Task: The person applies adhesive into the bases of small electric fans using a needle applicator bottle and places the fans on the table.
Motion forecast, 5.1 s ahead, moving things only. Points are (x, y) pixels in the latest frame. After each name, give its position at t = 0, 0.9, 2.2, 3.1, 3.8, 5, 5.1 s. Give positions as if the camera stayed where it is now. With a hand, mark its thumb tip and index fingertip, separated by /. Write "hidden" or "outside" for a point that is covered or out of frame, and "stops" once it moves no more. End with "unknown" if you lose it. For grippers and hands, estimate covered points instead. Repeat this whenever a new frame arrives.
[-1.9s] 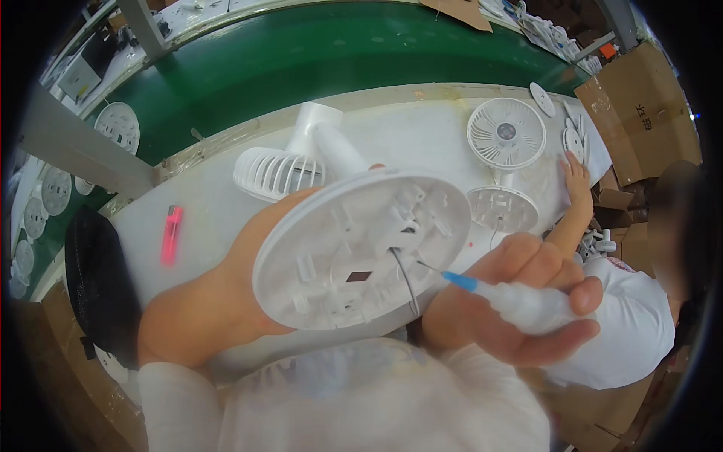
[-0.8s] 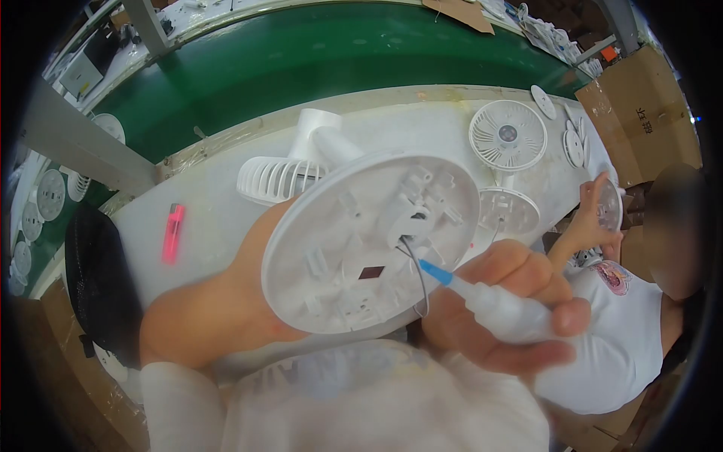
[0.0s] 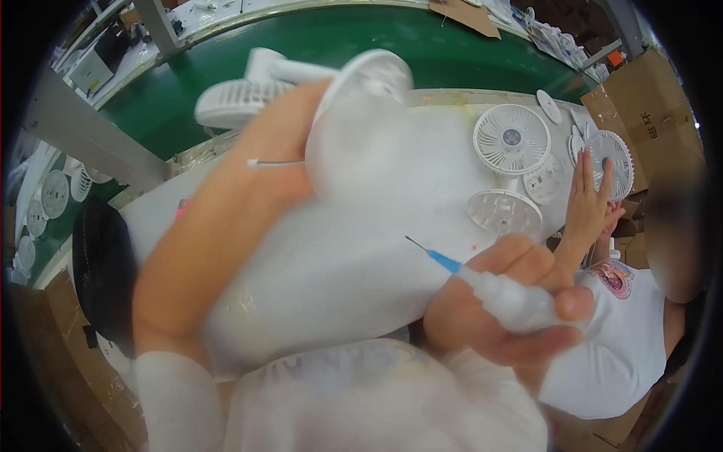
needle applicator glue bottle: (514, 301) (505, 326) (415, 398) (329, 416) (505, 408) (457, 325) (460, 319)
small white desk fan: (311, 99) (127, 95) stops
small white desk fan: (509, 166) (538, 174) (373, 197) (322, 177) (165, 199) (143, 117) (181, 124)
left hand: (349, 80)/(372, 83) (524, 189)/(523, 205) (366, 247)/(368, 246) (379, 233)/(375, 253) (312, 162)/(357, 177) (281, 154)/(335, 149) (284, 151)/(344, 153)
right hand: (568, 358)/(569, 298) (549, 391)/(547, 342) (402, 423)/(431, 415) (330, 450)/(336, 429) outside/(568, 405) (514, 428)/(538, 347) (523, 424)/(549, 343)

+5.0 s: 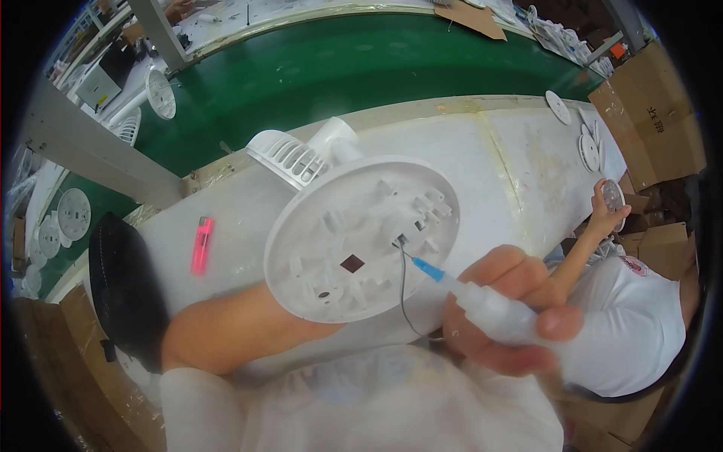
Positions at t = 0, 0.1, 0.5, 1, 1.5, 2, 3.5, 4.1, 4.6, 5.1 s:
needle applicator glue bottle: (497, 313) (499, 309) (506, 298) (505, 299) (509, 290) (510, 276) (528, 261) (539, 245) stops
small white desk fan: (342, 203) (347, 201) (363, 193) (358, 198) (374, 193) (371, 189) (400, 171) (411, 169) (421, 165) (423, 165)
left hand: (343, 185)/(384, 177) (342, 180)/(383, 176) (364, 185)/(392, 179) (361, 187)/(381, 175) (357, 183)/(388, 175) (363, 180)/(386, 172) (364, 168)/(402, 164) (377, 168)/(412, 165) (388, 171)/(424, 171) (392, 173)/(425, 173)
right hand: (541, 378)/(552, 322) (546, 374)/(558, 319) (554, 355)/(557, 300) (541, 344)/(547, 293) (545, 332)/(544, 287) (560, 315)/(547, 269) (581, 295)/(573, 252) (593, 283)/(578, 238) stops

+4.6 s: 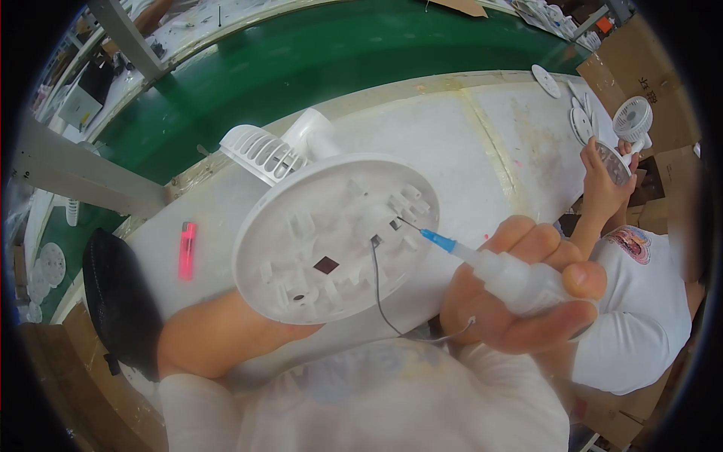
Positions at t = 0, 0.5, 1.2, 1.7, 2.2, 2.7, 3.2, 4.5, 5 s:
needle applicator glue bottle: (517, 280) (519, 280) (520, 279) (521, 279) (523, 296) (488, 340) (487, 343) (524, 317) (521, 299)
small white desk fan: (316, 199) (320, 198) hidden hidden (285, 154) (135, 99) stops
small white desk fan: (628, 136) (628, 136) (628, 136) (628, 136) (628, 136) (628, 136) (563, 168) (374, 217) (380, 188)
right hand: (587, 335)/(573, 276) (591, 333)/(576, 277) (588, 328)/(569, 275) (589, 326)/(576, 269) (580, 345)/(573, 290) (513, 403)/(537, 348) (517, 410)/(521, 355) (567, 383)/(571, 333) (575, 367)/(577, 308)

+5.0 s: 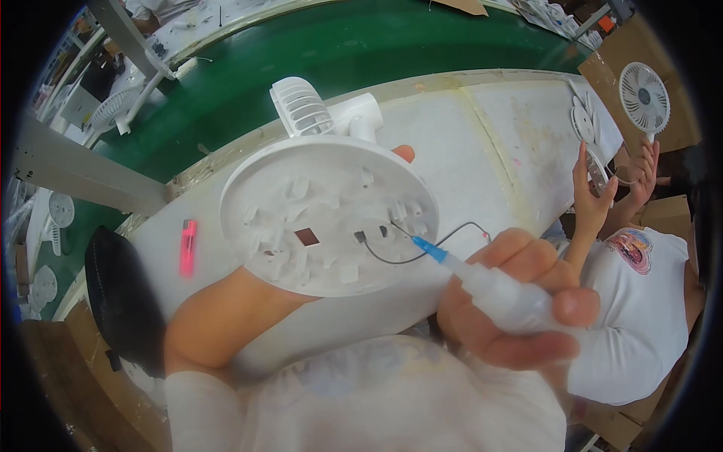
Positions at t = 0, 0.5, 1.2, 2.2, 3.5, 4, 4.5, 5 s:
needle applicator glue bottle: (506, 298) (505, 304) (476, 320) (474, 319) (474, 324) (479, 317) (472, 337) (482, 350)
small white desk fan: (328, 175) (325, 176) (312, 189) (314, 188) (316, 190) (318, 187) (232, 84) (176, 123)
left hand: (323, 155)/(392, 154) (307, 160)/(391, 153) (309, 207)/(365, 189) (308, 209)/(359, 192) (317, 217)/(360, 198) (323, 206)/(361, 186) (270, 73)/(281, 65) (290, 60)/(282, 60)
right hand: (565, 370)/(566, 308) (562, 373)/(560, 314) (500, 393)/(539, 341) (516, 398)/(530, 336) (508, 396)/(525, 342) (509, 387)/(531, 338) (498, 384)/(516, 346) (500, 410)/(505, 365)

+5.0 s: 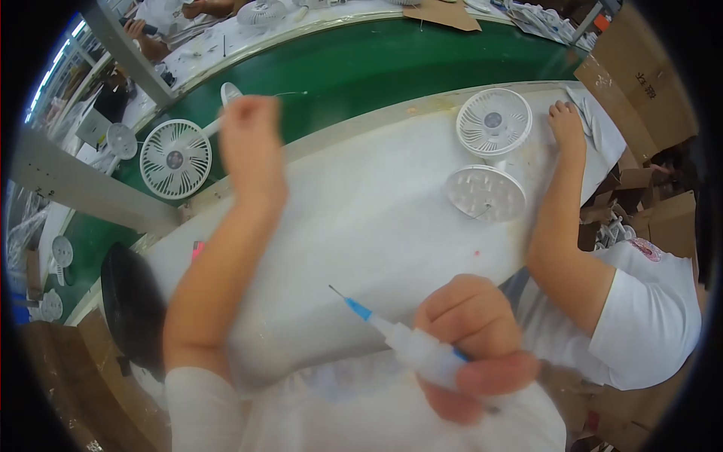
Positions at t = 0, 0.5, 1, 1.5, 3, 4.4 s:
needle applicator glue bottle: (427, 355) (446, 355) (421, 366) (414, 360) (476, 302) (499, 250)
small white desk fan: (490, 151) (491, 142) (413, 139) (371, 183) (333, 204) (361, 192)
left hand: (270, 98)/(265, 98) (492, 189)/(467, 182) (448, 194)/(431, 182) (415, 228)/(417, 211) (335, 173)/(353, 176) (379, 163)/(403, 167)
right hand: (448, 420)/(450, 372) (462, 425)/(491, 365) (442, 405)/(456, 369) (465, 386)/(429, 380) (517, 374)/(523, 312) (556, 305)/(543, 243)

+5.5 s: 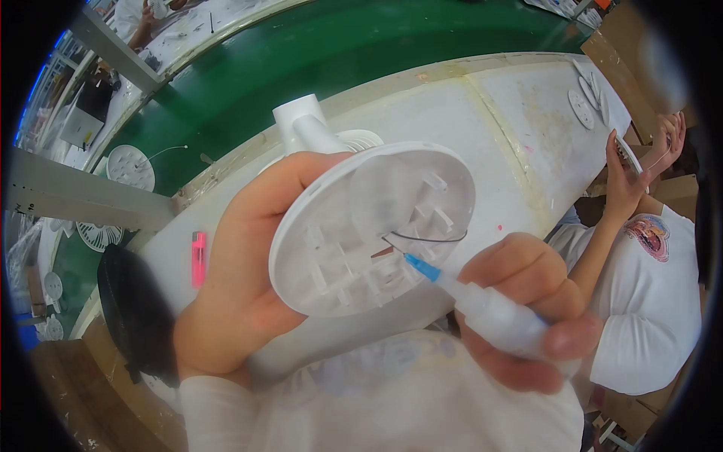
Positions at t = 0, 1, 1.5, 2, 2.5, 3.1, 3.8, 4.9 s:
needle applicator glue bottle: (503, 320) (500, 327) (494, 332) (487, 339) (517, 319) (444, 365) (384, 417) (468, 410)
small white desk fan: (345, 192) (321, 205) (308, 216) (298, 228) (332, 202) (156, 285) (100, 140) (100, 140)
small white desk fan: (657, 102) (657, 102) (657, 102) (657, 102) (657, 102) (657, 102) (657, 102) (212, 290)
left hand: (347, 209)/(363, 152) (301, 206)/(347, 159) (301, 192)/(340, 162) (303, 191)/(351, 157) (333, 197)/(365, 168) (272, 209)/(304, 198) (386, 182)/(395, 180) (279, 196)/(338, 175)
right hand: (535, 397)/(560, 334) (537, 402)/(559, 342) (523, 414)/(549, 349) (512, 419)/(540, 356) (551, 402)/(567, 342) (493, 423)/(452, 357) outside/(411, 439) outside/(512, 439)

